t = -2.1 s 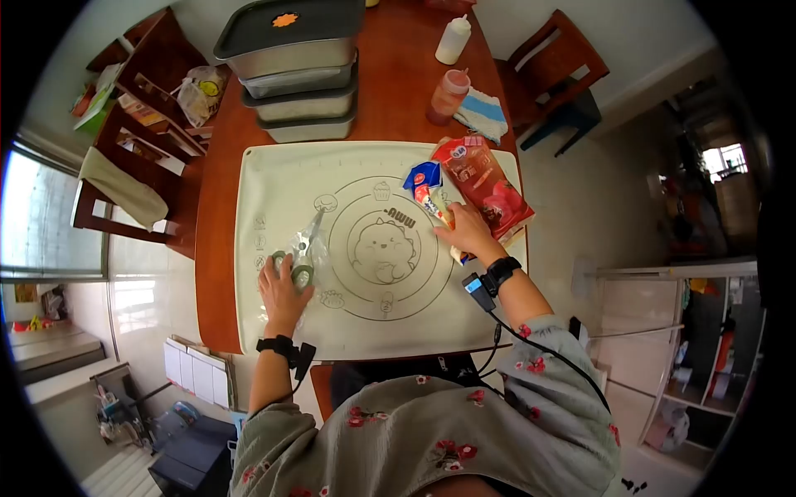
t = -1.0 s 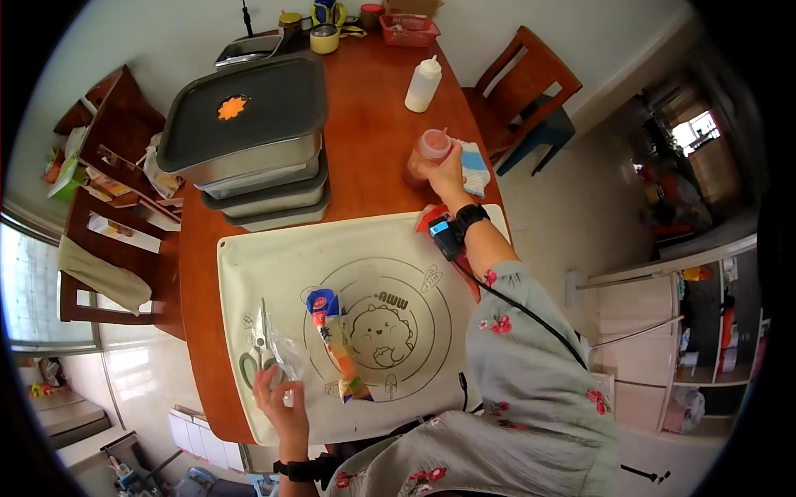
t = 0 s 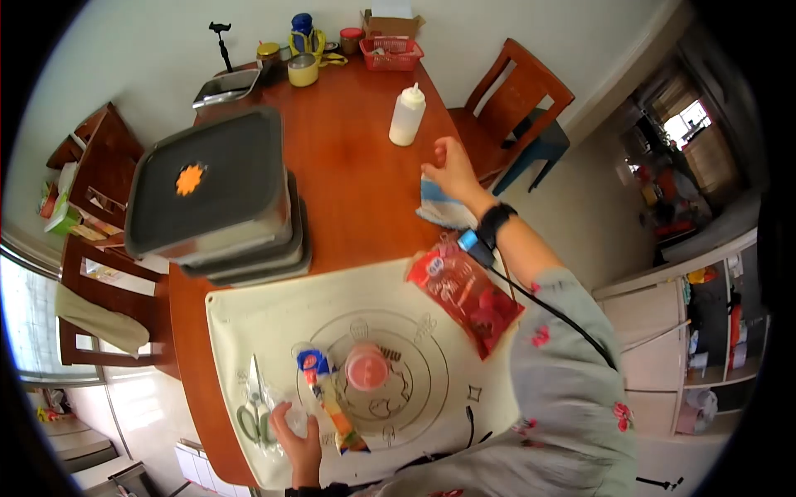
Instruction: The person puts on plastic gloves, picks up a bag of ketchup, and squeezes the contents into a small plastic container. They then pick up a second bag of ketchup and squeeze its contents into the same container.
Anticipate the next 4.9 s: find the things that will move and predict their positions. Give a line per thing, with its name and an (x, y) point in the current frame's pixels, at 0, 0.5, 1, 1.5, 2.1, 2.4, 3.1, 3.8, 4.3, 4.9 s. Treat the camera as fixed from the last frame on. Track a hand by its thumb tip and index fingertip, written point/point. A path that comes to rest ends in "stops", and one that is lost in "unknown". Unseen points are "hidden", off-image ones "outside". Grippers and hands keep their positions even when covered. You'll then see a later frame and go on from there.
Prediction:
blue and yellow salad dressing pouch: (331, 401) (331, 401) (331, 401) (331, 401) (329, 408) (327, 400) (333, 479) outside outside outside
white squeeze bottle: (407, 116) (404, 117) (433, 253) (427, 367) (421, 358) stops
left hand: (311, 422)/(290, 406) (288, 437)/(258, 429) (288, 420)/(260, 402) (303, 463)/(277, 446) (355, 429)/(310, 403) (355, 417)/(313, 393) (338, 472)/(338, 451) (349, 486)/(342, 477) (367, 482)/(369, 477) outside
right hand: (425, 169)/(438, 145) (391, 116)/(412, 103) (430, 283)/(437, 226) (413, 383)/(435, 346) (420, 440)/(422, 418) (427, 481)/(427, 469) (389, 473)/(388, 464) (363, 485)/(362, 468) (391, 492)/(393, 481) outside

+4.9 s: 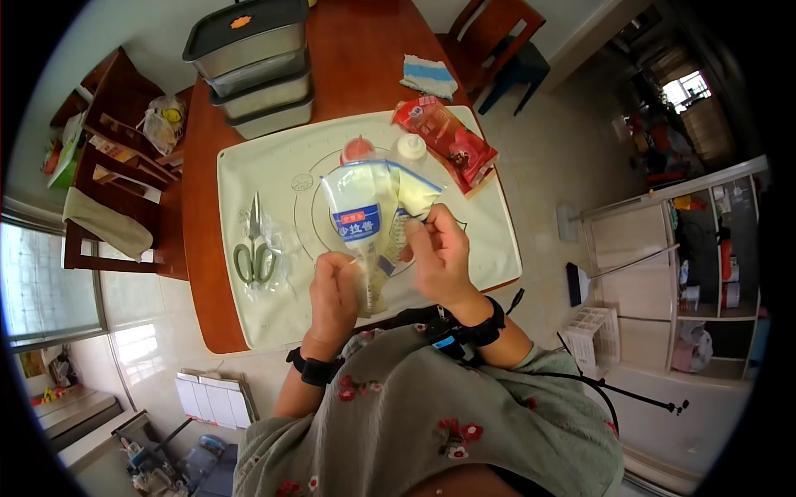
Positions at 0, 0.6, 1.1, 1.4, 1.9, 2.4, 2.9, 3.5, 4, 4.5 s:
blue and yellow salad dressing pouch: (376, 230) (379, 214) (317, 227) (337, 257) (347, 249) (338, 253) stops
clear plastic glove: hidden hidden hidden hidden hidden hidden (283, 266) (283, 242) (368, 202) (372, 242)
left hand: (347, 267)/(347, 264) (356, 276)/(365, 273) (311, 263)/(324, 269) (304, 258)/(316, 263) (340, 255)/(330, 249) (273, 241)/(261, 238) (266, 262)/(265, 258) (232, 270)/(242, 270) (240, 269)/(240, 276) (360, 268)/(350, 256)
right hand: (408, 223)/(409, 230) (420, 203)/(410, 203) (342, 296)/(351, 280) (352, 274)/(369, 272) (370, 283)/(374, 274) (359, 267)/(372, 275) (280, 249)/(289, 227) (325, 196)/(322, 192) (431, 226)/(433, 216) (392, 267)/(396, 248)

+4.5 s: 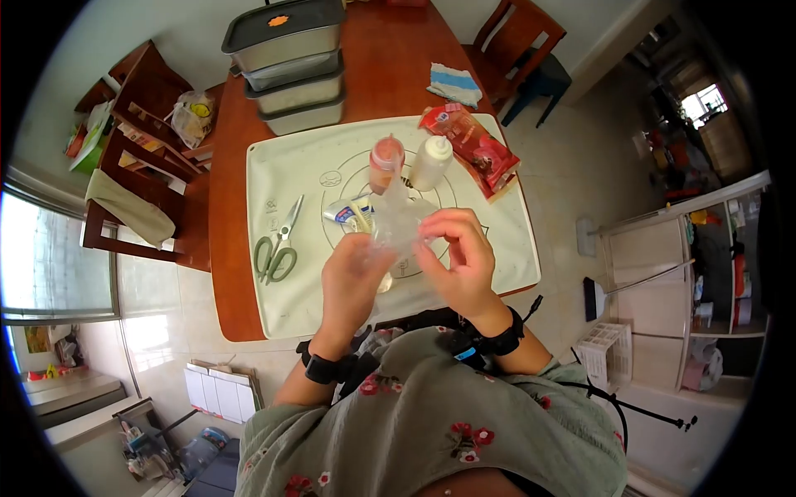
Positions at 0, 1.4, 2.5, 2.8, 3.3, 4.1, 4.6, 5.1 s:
clear plastic glove: (400, 226) (402, 212) (471, 270) (478, 309) (501, 311) (454, 277) (445, 266) (450, 267)
left hand: (387, 253)/(378, 241) (425, 251)/(422, 251) (477, 309)/(479, 305) (481, 343)/(483, 340) (488, 343)/(483, 332) (448, 315)/(452, 311) (442, 307)/(453, 304) (444, 300)/(447, 293)
right hand: (419, 250)/(425, 231) (421, 192)/(404, 192) (487, 267)/(460, 247) (509, 304)/(472, 274) (540, 306)/(511, 271) (485, 280)/(453, 229) (475, 249)/(437, 221) (437, 245)/(442, 220)

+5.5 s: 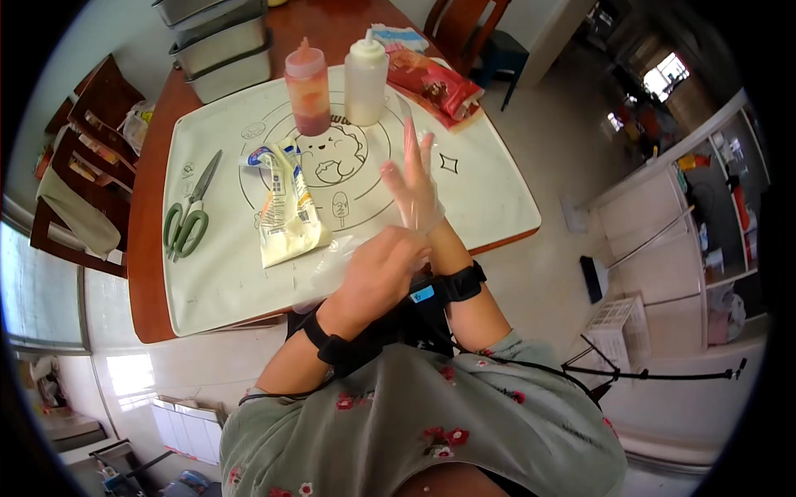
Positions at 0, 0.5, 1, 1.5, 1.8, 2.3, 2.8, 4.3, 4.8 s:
clear plastic glove: (415, 189) (436, 213) (437, 229) (429, 196) (432, 197) (421, 210) (410, 204) hidden hidden
left hand: (414, 254)/(424, 242) (343, 173)/(330, 145) (334, 177)/(328, 170) (427, 266)/(401, 241) (401, 251)/(397, 250) (417, 276)/(413, 269) (401, 248)/(411, 228) (388, 227)/(382, 219) (310, 217)/(325, 178)
right hand: (380, 165)/(404, 125) (486, 159)/(397, 139) (507, 182)/(384, 164) (506, 159)/(434, 115) (504, 168)/(435, 121) (490, 168)/(406, 146) (382, 183)/(376, 161) (508, 231)/(399, 148) (421, 196)/(417, 149)

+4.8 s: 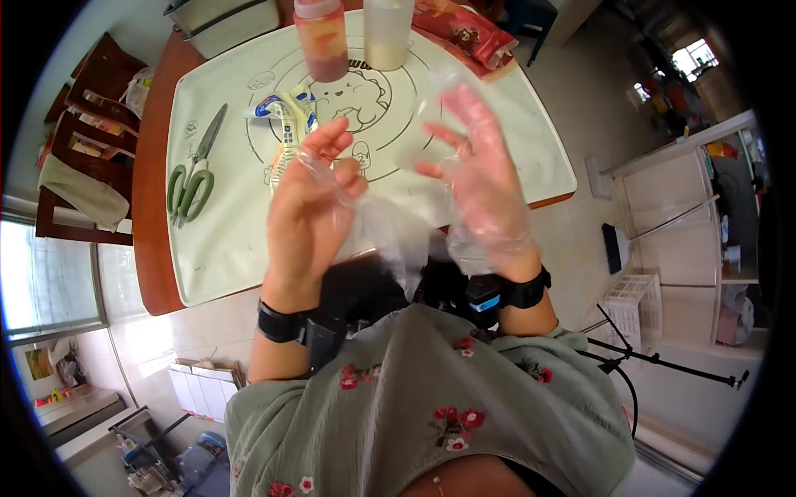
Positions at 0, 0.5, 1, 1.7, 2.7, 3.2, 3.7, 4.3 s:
clear plastic glove: (379, 230) (362, 197) (373, 205) (379, 222) (353, 218) (306, 172) (304, 184) (305, 157)
left hand: (325, 172)/(344, 126) (282, 149)/(318, 125) (333, 202)/(340, 191) (338, 189)/(316, 189) (305, 229)/(323, 206) (274, 190)/(282, 156) (272, 185)/(332, 164) (252, 184)/(266, 139)
right hand: (465, 149)/(455, 94) (401, 161)/(394, 169) (404, 152)/(407, 183) (409, 259)/(431, 194) (371, 173)/(364, 175) (359, 216)/(350, 200) (342, 224)/(334, 214) (348, 222)/(341, 211)

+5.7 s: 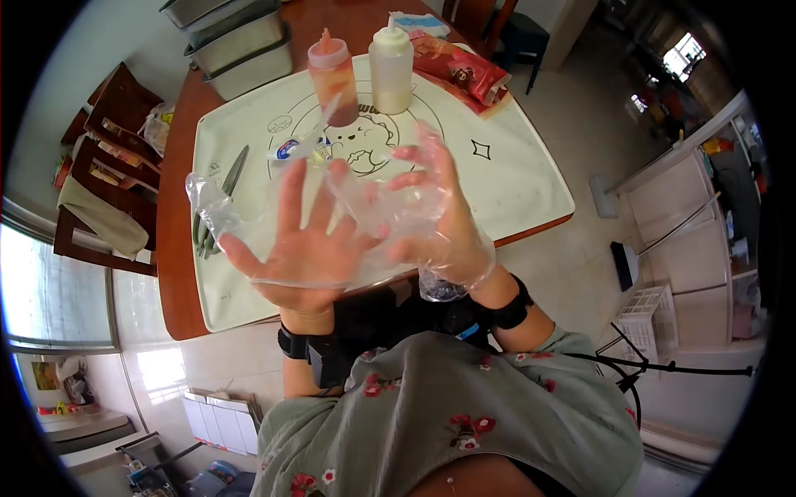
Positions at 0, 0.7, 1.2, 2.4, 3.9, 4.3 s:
clear plastic glove: (311, 236) (339, 239) (323, 214) (319, 197) (316, 191) (314, 198)
left hand: (218, 236)/(299, 157) (241, 260)/(335, 179) (266, 213)/(313, 154) (256, 196)/(293, 132) (356, 184)/(341, 141) (346, 200)/(348, 168)
right hand: (386, 218)/(416, 143) (381, 167)/(377, 168) (337, 268)/(338, 225) (361, 193)/(362, 152) (354, 218)/(353, 190) (353, 213)/(351, 208)

